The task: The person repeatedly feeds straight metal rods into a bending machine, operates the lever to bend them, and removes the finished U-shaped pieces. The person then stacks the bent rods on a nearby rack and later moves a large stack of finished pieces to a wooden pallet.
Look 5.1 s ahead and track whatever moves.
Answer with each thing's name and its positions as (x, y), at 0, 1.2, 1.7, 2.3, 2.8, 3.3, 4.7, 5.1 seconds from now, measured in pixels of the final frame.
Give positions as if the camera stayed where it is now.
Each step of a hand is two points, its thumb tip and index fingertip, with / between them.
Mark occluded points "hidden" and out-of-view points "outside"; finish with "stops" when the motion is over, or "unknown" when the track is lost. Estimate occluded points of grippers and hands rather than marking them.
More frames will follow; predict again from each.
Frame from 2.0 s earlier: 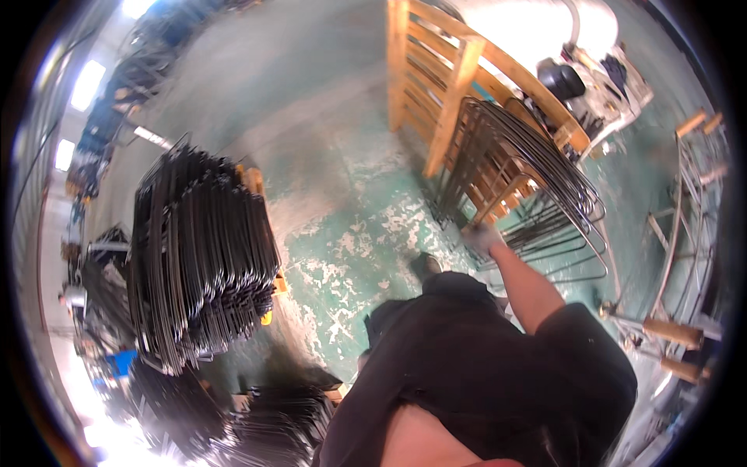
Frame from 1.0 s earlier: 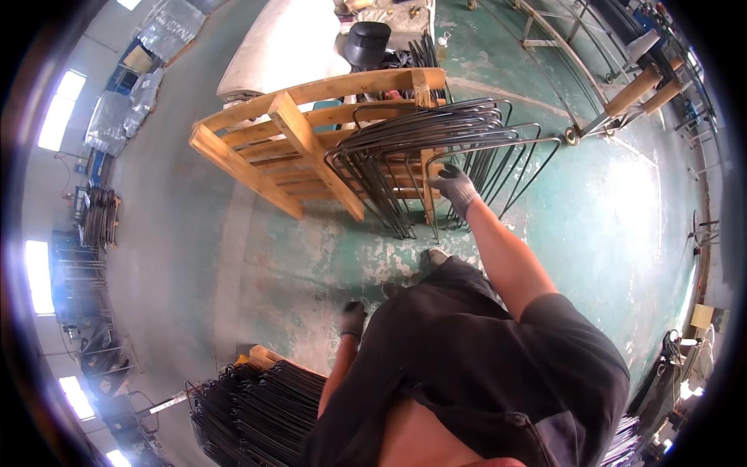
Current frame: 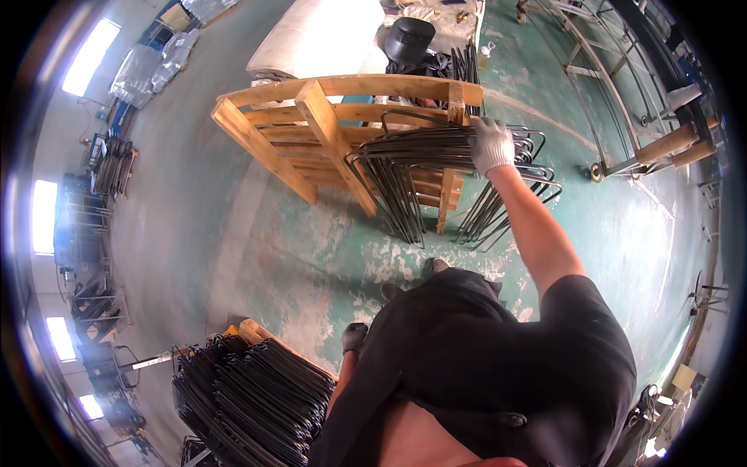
left hand: (364, 326)/(363, 326) (386, 322)/(387, 322) (400, 351)/(402, 354) (472, 399)/(473, 395) (475, 388)/(477, 386) (415, 413)/(415, 413) (479, 394)/(483, 389) (496, 379)/(496, 375)
right hand: (473, 136)/(474, 130) (498, 139)/(497, 131) (430, 264)/(425, 259) (383, 309)/(378, 305) (391, 367)/(391, 357) (479, 281)/(487, 273) (408, 289)/(406, 286) (386, 323)/(387, 321)

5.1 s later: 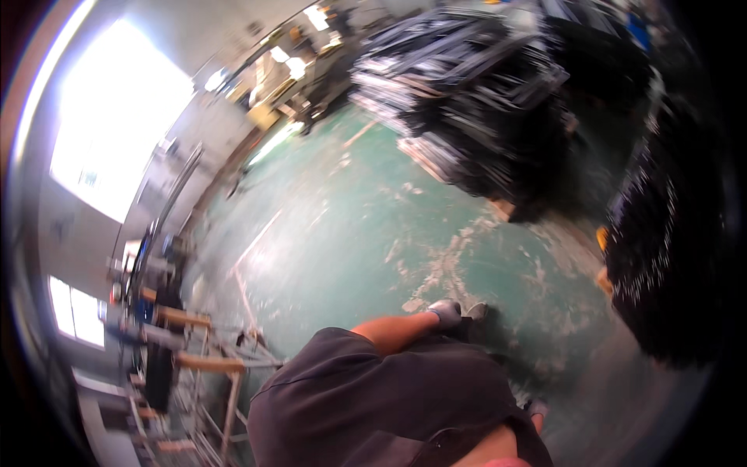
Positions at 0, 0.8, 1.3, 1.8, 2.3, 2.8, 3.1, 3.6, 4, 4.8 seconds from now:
left hand: (456, 318)/(455, 316) (337, 316)/(341, 316) (310, 318)/(314, 320) (270, 292)/(274, 294) (237, 298)/(241, 300) (225, 280)/(228, 283) (217, 272)/(221, 274) (200, 273)/(203, 275) (203, 271)/(207, 274) (190, 248)/(193, 250)
right hand: (532, 396)/(529, 396) (468, 319)/(473, 318) (412, 254)/(418, 257) (292, 212)/(296, 212) (298, 240)/(304, 238) (257, 217)/(258, 216) (216, 219)/(219, 218) (245, 227)/(251, 227) (225, 226)/(227, 227) (217, 216)/(219, 215)

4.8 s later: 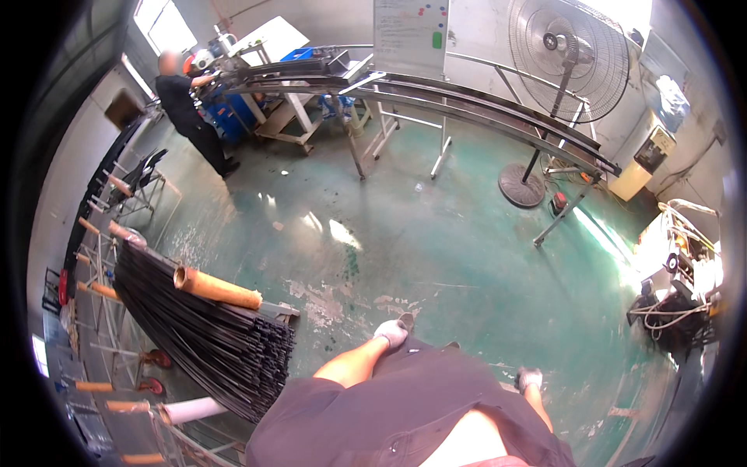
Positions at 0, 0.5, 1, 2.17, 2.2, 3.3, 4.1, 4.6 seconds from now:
left hand: (404, 332)/(404, 332) (390, 304)/(391, 304) (392, 300)/(388, 301) (484, 285)/(490, 279) (483, 285)/(489, 279) (482, 284)/(495, 288) (477, 303)/(469, 299) (475, 310)/(473, 306)
right hand: (514, 378)/(517, 378) (484, 387)/(483, 389) (474, 380)/(475, 384) (483, 279)/(490, 268) (483, 280)/(488, 269) (479, 286)/(470, 270) (499, 282)/(472, 280) (498, 288)/(474, 283)

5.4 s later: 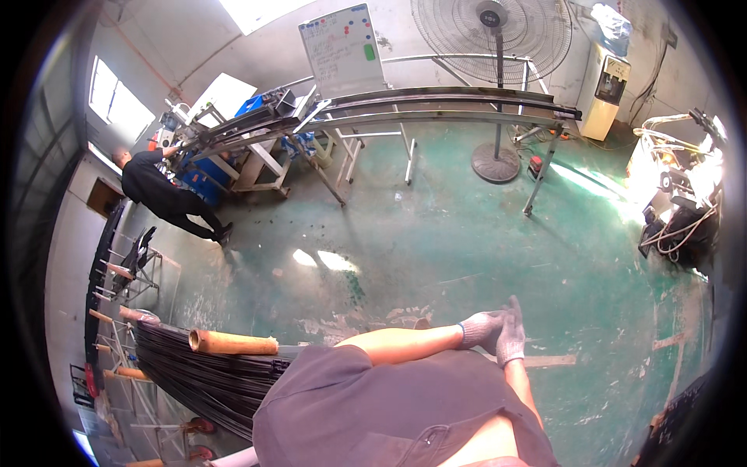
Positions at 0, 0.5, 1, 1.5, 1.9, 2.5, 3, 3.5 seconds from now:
left hand: (503, 342)/(507, 329) (564, 361)/(564, 357) (566, 335)/(562, 335) (597, 326)/(591, 324) (596, 350)/(590, 345) (641, 302)/(637, 303) (694, 183)/(693, 181) (693, 116)/(690, 112)
right hand: (511, 312)/(513, 298) (569, 351)/(571, 344) (598, 408)/(597, 412) (565, 438)/(561, 441) (594, 434)/(592, 433) (627, 388)/(623, 390) (653, 343)/(649, 347) (664, 325)/(660, 328)

